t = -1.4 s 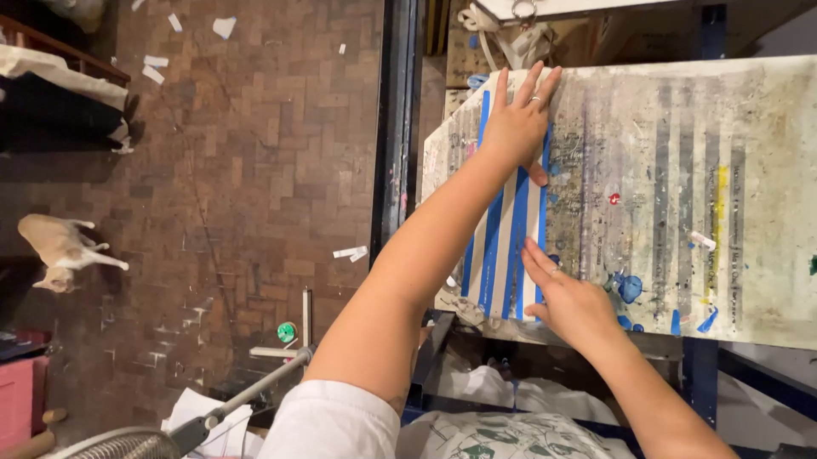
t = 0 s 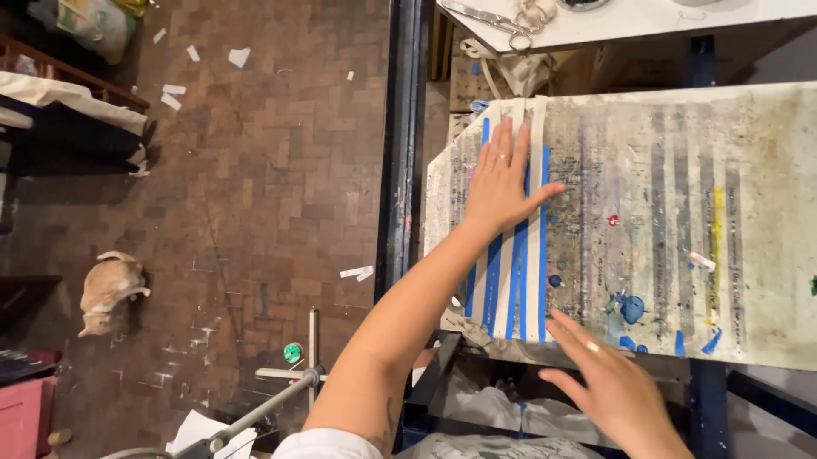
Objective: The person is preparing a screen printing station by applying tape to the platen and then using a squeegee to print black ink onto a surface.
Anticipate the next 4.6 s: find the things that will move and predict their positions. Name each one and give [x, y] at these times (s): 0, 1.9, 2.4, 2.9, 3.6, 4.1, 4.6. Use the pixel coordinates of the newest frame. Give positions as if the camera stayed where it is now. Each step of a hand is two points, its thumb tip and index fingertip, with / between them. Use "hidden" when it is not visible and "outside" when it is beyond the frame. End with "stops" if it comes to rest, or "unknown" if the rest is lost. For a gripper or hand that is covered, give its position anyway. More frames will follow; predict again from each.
green mesh printing screen with metal frame: hidden outside [588, 270] [581, 259] stops
ink-stained metal squeegee: hidden hidden outside outside outside [758, 312] [503, 127]
left hand: [562, 186]/[526, 121] [432, 309]/[429, 263] [346, 437]/[354, 401] [427, 417]/[455, 407] [487, 380]/[519, 378] [479, 351]/[504, 347] [482, 158]/[479, 93]
right hand: [543, 375]/[543, 318] outside [572, 398]/[539, 396] outside/[675, 452] outside [741, 322]/[754, 294] [528, 141]/[518, 114]

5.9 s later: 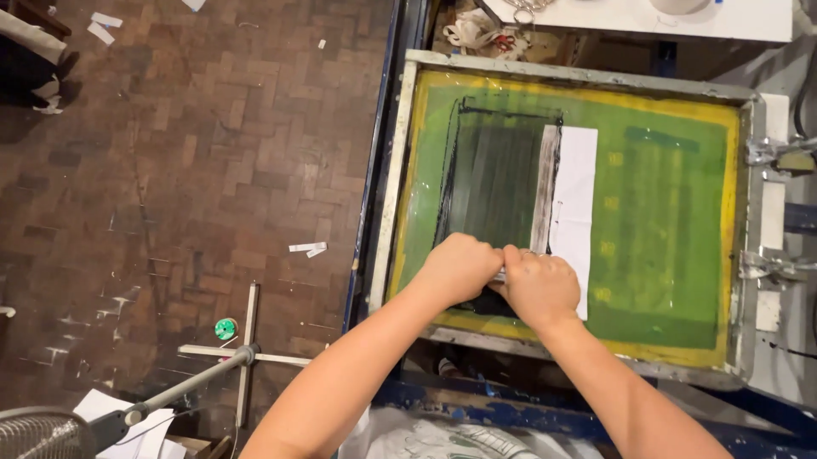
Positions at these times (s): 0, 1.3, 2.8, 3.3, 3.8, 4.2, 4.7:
ink-stained metal squeegee: [499, 275] [511, 126] [514, 142] [498, 130] [524, 51] [493, 190] [477, 293]
left hand: [478, 272]/[484, 267] [494, 148]/[489, 136] [516, 215]/[512, 178] unknown
right hand: [498, 285]/[514, 267] [507, 157]/[528, 130] [515, 171]/[546, 149] [525, 146]/[525, 128] [514, 79]/[548, 56] [501, 201]/[522, 195] [497, 305]/[508, 292]

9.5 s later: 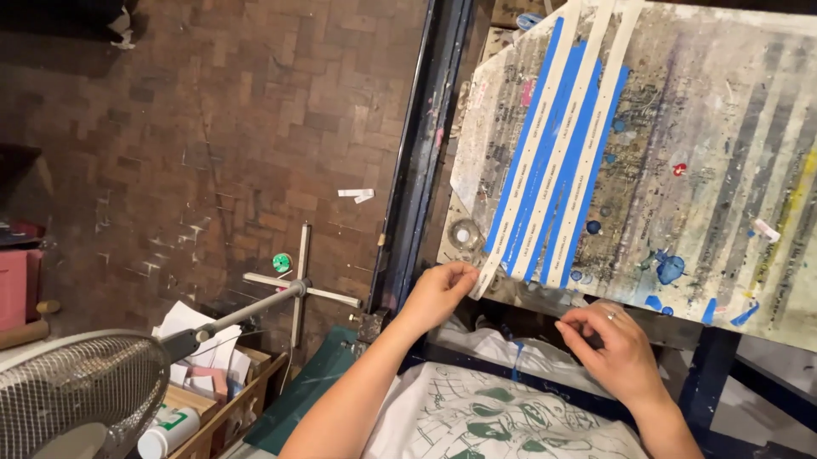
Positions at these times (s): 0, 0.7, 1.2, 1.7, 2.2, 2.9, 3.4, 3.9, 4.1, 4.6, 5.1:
cream fabric ribbon: [531, 147] [530, 154] [545, 170] [502, 178] [504, 176] [503, 175] [504, 175] [511, 161] [522, 150] [541, 127] [542, 124]
left hand: [475, 275]/[475, 290] [483, 285]/[491, 286] [462, 336]/[464, 335] [482, 270]/[498, 259] [482, 280]/[490, 278] [480, 283]/[487, 283] [479, 284]/[486, 284] [515, 168]/[528, 163] [551, 76]/[569, 47] [588, 26]/outside [591, 32]/outside
right hand: [562, 329]/[563, 325] [545, 199]/[498, 204] [565, 117]/[546, 113] [495, 244]/[497, 229] [503, 245]/[514, 231] [500, 240]/[510, 228] [501, 242]/[512, 228] [506, 241]/[512, 224] [502, 249]/[522, 196] [505, 251]/[520, 195] [508, 250]/[519, 198]

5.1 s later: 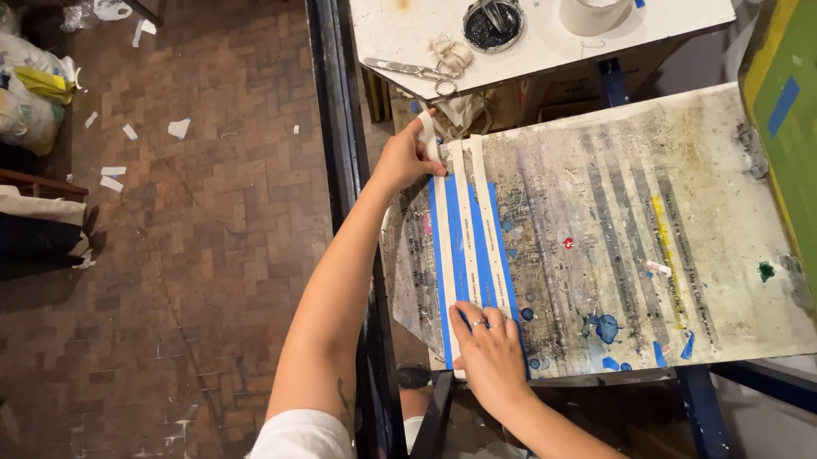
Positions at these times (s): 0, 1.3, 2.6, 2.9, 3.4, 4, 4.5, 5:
cream fabric ribbon: [444, 245] [442, 278] [442, 262] stops
cream fabric ribbon: [467, 240] [467, 240] [467, 240] [470, 263] [470, 266] [485, 267] [480, 284] [473, 267]
left hand: [447, 172]/[434, 109] [448, 260]/[438, 168] [466, 424]/[469, 421] [474, 422]/[482, 400] [479, 432]/[503, 402] [522, 417]/[561, 422] [490, 428]/[510, 447] [481, 386]/[493, 385]
right hand: [466, 358]/[454, 310] [472, 431]/[452, 364] [492, 443]/[499, 380] [502, 411]/[491, 407] [517, 415]/[505, 409] [555, 451]/[553, 449] [485, 336]/[482, 338] [485, 365]/[494, 351]

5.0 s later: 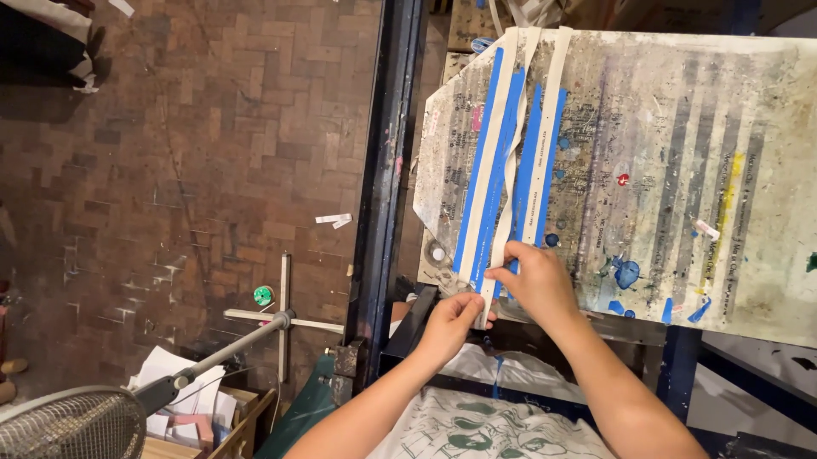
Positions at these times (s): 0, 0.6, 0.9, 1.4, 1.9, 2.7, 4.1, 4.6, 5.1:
cream fabric ribbon: [509, 181] [509, 181] [510, 179] [510, 178] [543, 144] [505, 170] [513, 158] stops
left hand: [479, 298]/[490, 300] [483, 298]/[492, 304] [484, 300]/[489, 307] [469, 300]/[466, 312] [568, 145]/[575, 156] [472, 256]/[478, 235] [552, 46]/outside [555, 34]/outside [554, 41]/outside
right hand: [490, 279]/[503, 269] [491, 276]/[504, 266] [490, 276]/[504, 266] [490, 286]/[503, 267] [487, 281]/[499, 267] [485, 279]/[482, 243] [489, 283]/[503, 228] [497, 279]/[502, 216] [495, 281]/[502, 218]

